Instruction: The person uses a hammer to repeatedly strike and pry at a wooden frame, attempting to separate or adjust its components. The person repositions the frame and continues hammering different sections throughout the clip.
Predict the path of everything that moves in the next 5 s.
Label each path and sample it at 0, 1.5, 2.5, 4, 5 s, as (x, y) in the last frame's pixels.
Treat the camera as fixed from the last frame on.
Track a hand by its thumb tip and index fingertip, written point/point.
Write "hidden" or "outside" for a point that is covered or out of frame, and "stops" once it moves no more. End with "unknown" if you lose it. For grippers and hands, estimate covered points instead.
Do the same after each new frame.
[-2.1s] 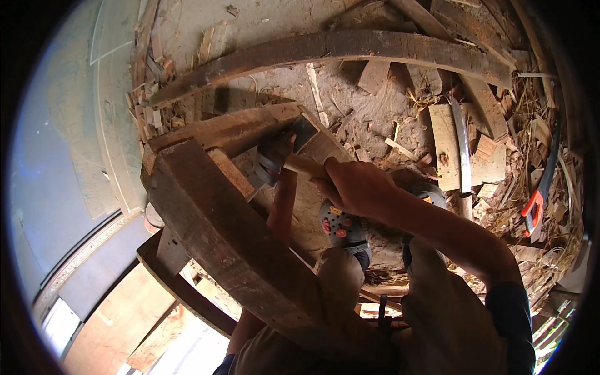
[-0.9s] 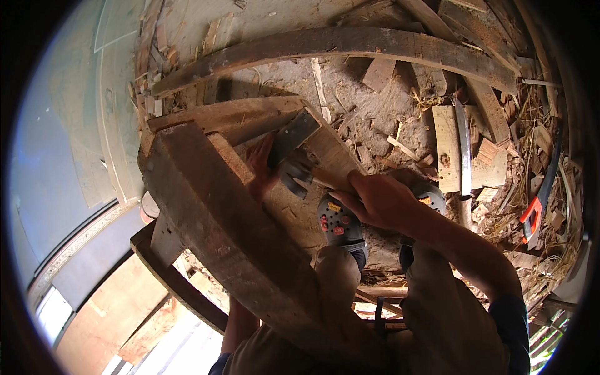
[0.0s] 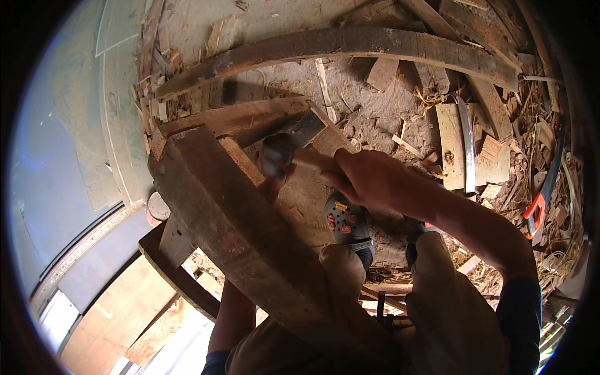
claw hammer with wooden handle: (305, 158) (307, 155) (311, 184) (317, 148) (337, 163)
wooden frame: (239, 204) (240, 207) (246, 201) (248, 202) (252, 192)
right hand: (327, 178)/(345, 166) (329, 176)/(344, 167) (332, 197)/(343, 185) (336, 169)/(353, 158) (348, 182)/(366, 175)

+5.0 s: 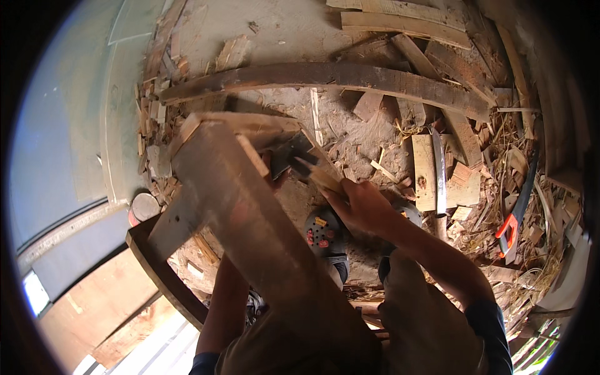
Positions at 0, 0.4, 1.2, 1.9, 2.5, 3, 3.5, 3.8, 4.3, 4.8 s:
claw hammer with wooden handle: (322, 178) (398, 168) outside (250, 369) (251, 369) (252, 370) (252, 374) outside hidden (457, 189)
wooden frame: (239, 202) (267, 187) (240, 210) stops
small metal nail: hidden hidden hidden hidden hidden hidden hidden (227, 361) (181, 339) (228, 241)
left hand: (289, 169)/(271, 147) (274, 170)/(262, 160) (217, 337)/(219, 331) (257, 275)/(257, 272) (258, 278)/(260, 275) (251, 292)/(251, 289) (237, 311)/(240, 307) (226, 366)/(229, 365) (200, 353)/(182, 329) (303, 159)/(297, 155)
right hand: (330, 195)/(347, 191) (383, 208)/(397, 196) outside outside outside outside outside outside unknown

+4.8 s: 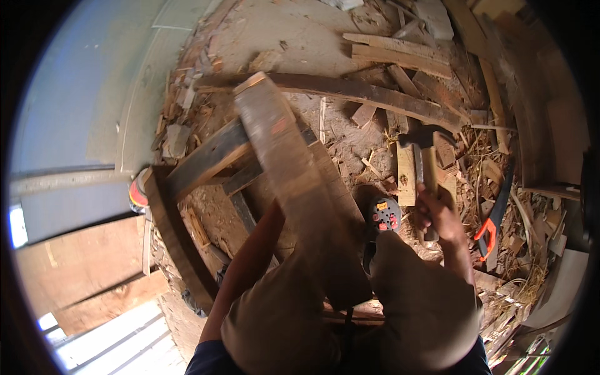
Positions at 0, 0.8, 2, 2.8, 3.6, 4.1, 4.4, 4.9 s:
claw hammer with wooden handle: (428, 164) (380, 170) (354, 149) (319, 158) (317, 163) (320, 156) (313, 166) (315, 165)
wooden frame: (262, 187) (262, 187) (262, 187) (262, 187) (252, 180) (255, 174) (250, 183) (247, 184)
small metal nail: (249, 185) (295, 146) (304, 149) hidden hidden hidden hidden hidden
left hand: (312, 155)/(307, 152) (307, 144)/(303, 142) (311, 146)/(307, 143) (313, 155)/(302, 144) (301, 152)/(292, 146) (298, 146)/(295, 138) (294, 153)/(288, 145) (292, 155)/(287, 147)
right hand: (423, 186)/(427, 203) (377, 192)/(383, 204) (350, 167)/(363, 174) (328, 176)/(340, 173) (325, 178)/(339, 178) (326, 176)/(337, 175) (324, 179)/(337, 177) (326, 186)/(338, 182)

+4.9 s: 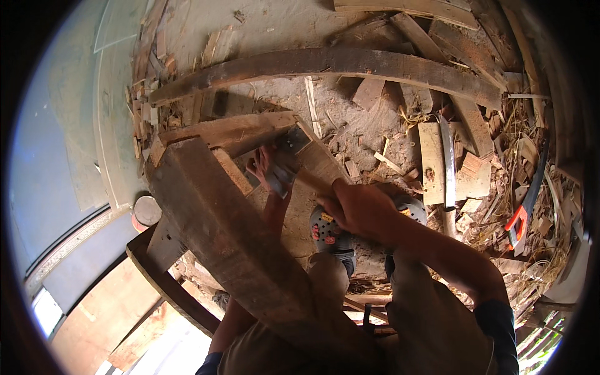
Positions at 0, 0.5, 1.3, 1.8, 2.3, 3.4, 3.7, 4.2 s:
claw hammer with wooden handle: (305, 179) (296, 201) (299, 179) (332, 172) (334, 149) (303, 163) (297, 159) (298, 159)
right hand: (324, 207)/(340, 196) (318, 210)/(332, 198) (315, 200)/(328, 186) (342, 197)/(353, 196) (338, 173)/(349, 180) (321, 182)/(322, 163) (316, 184)/(317, 164) (310, 186)/(317, 168)

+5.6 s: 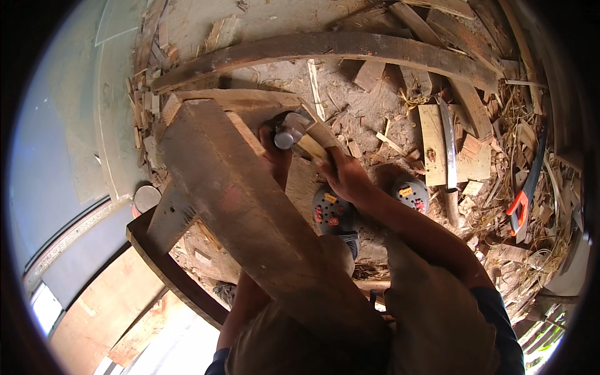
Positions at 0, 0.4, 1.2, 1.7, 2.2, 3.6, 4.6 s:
claw hammer with wooden handle: (308, 144) (357, 103) (334, 112) (310, 145) (302, 144) (312, 147) (321, 139)
wooden frame: (236, 197) (241, 194) (241, 193) (237, 197) (235, 195) (241, 198) (249, 197)
left hand: (285, 134)/(272, 127) (282, 132)/(276, 128) (283, 130)/(279, 127) (258, 134)/(264, 128) (285, 139)/(278, 130) (260, 140)/(271, 126) (280, 134)/(274, 129)
right hand: (316, 169)/(327, 151) (358, 135)/(366, 114) (352, 135)/(348, 113) (324, 170)/(322, 143) (317, 165)/(318, 143) (327, 171)/(338, 162) (344, 163)/(335, 131)

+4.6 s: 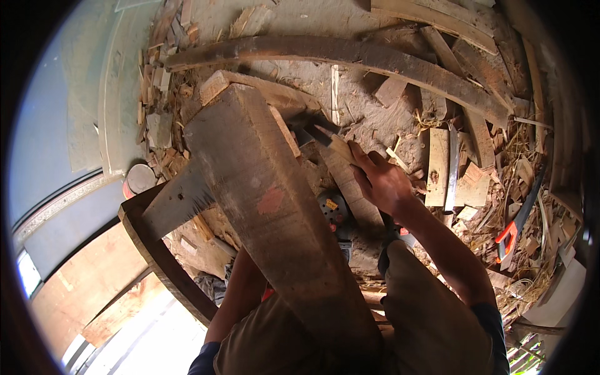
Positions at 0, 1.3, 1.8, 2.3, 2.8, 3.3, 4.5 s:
claw hammer with wooden handle: (337, 145) (322, 141) (343, 146) (354, 128) (352, 136) (357, 124) (293, 133)
left hand: (293, 132)/(287, 126) (296, 137)/(290, 124) (294, 134)/(288, 124) (300, 137)/(290, 126) (300, 137)/(287, 124) (297, 135)/(290, 124) (284, 137)/(276, 131)
right hand: (355, 172)/(352, 140) (356, 166)/(343, 139) (368, 166)/(365, 144) (365, 149)/(369, 154) (363, 157)/(368, 158) (361, 153)/(364, 152) (330, 154)/(310, 139)

